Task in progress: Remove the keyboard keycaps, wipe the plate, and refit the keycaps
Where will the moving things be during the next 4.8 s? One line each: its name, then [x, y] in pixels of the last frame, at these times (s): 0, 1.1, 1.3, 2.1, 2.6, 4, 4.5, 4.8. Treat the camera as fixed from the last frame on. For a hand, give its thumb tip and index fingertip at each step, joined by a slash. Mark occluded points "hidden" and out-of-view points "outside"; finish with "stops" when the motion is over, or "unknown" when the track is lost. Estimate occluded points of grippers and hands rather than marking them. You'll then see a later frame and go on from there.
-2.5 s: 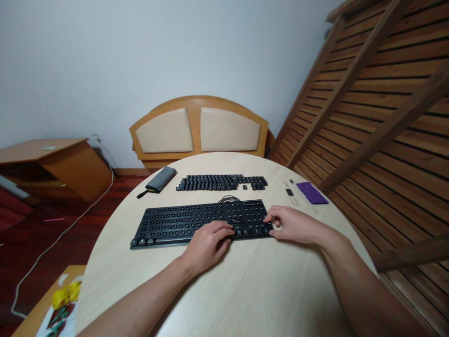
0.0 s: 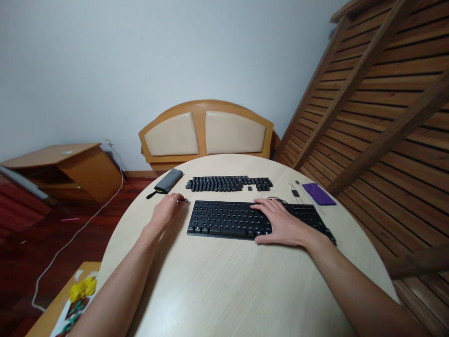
wide black keycap: [184, 199] [196, 220] stops
left hand: [183, 202]/[184, 201] [197, 220]/[199, 221] stops

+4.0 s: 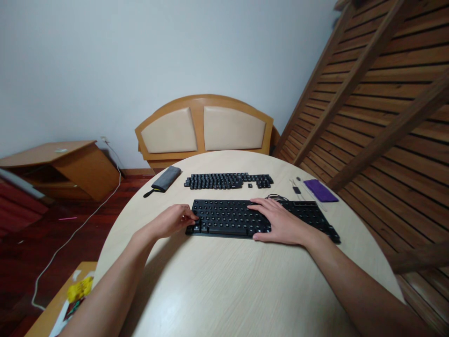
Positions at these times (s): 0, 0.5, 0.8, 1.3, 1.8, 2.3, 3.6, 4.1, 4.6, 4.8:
left hand: [195, 221]/[198, 222] [195, 221]/[198, 224] [194, 221]/[198, 223] [195, 221]/[198, 223] [195, 222]/[198, 224] [195, 221]/[198, 224] [188, 195]/[189, 186] [189, 197]/[193, 185] [190, 196]/[193, 189] [188, 197]/[191, 195]

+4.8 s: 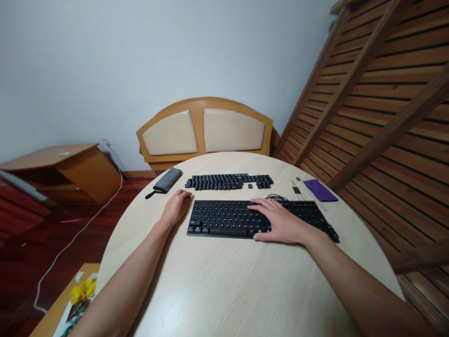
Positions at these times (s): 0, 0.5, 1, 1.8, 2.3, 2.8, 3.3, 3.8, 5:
small black keycap: [192, 196] [204, 212] [205, 223] stops
left hand: [189, 198]/[192, 196] [200, 212]/[205, 212] [204, 225]/[208, 223] stops

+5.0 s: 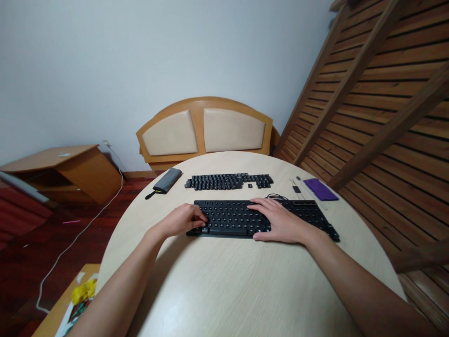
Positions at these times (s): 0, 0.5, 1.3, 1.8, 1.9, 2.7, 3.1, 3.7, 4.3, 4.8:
small black keycap: hidden [195, 188] [193, 197] [209, 217] [210, 219] stops
left hand: [205, 224]/[208, 226] [194, 192]/[196, 187] [194, 198]/[194, 196] [208, 219]/[209, 217] [208, 220]/[210, 218] [211, 224]/[212, 222] [210, 223]/[213, 224] [211, 223]/[211, 222] stops

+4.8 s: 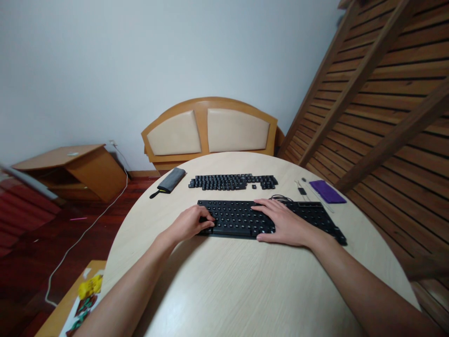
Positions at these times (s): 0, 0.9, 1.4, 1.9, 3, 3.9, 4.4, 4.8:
left hand: [214, 224]/[213, 224] [213, 223]/[214, 224] [213, 223]/[213, 224] [213, 224]/[213, 225] [212, 223]/[213, 224] [211, 224]/[213, 226] [209, 209]/[210, 211] [200, 190]/[203, 186]

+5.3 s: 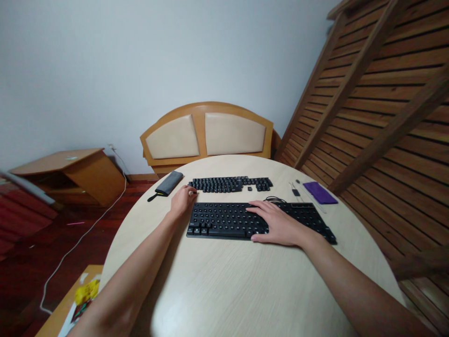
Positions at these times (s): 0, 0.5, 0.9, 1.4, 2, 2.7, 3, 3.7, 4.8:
small black keycap: [196, 193] [214, 220] [216, 222] [216, 225] stops
left hand: [195, 195]/[196, 193] [212, 220]/[214, 219] [214, 224]/[217, 222] [216, 225]/[217, 226] [216, 225]/[218, 227] [213, 226]/[219, 227] [213, 225]/[218, 226] [214, 225]/[218, 225] [202, 193]/[204, 189]

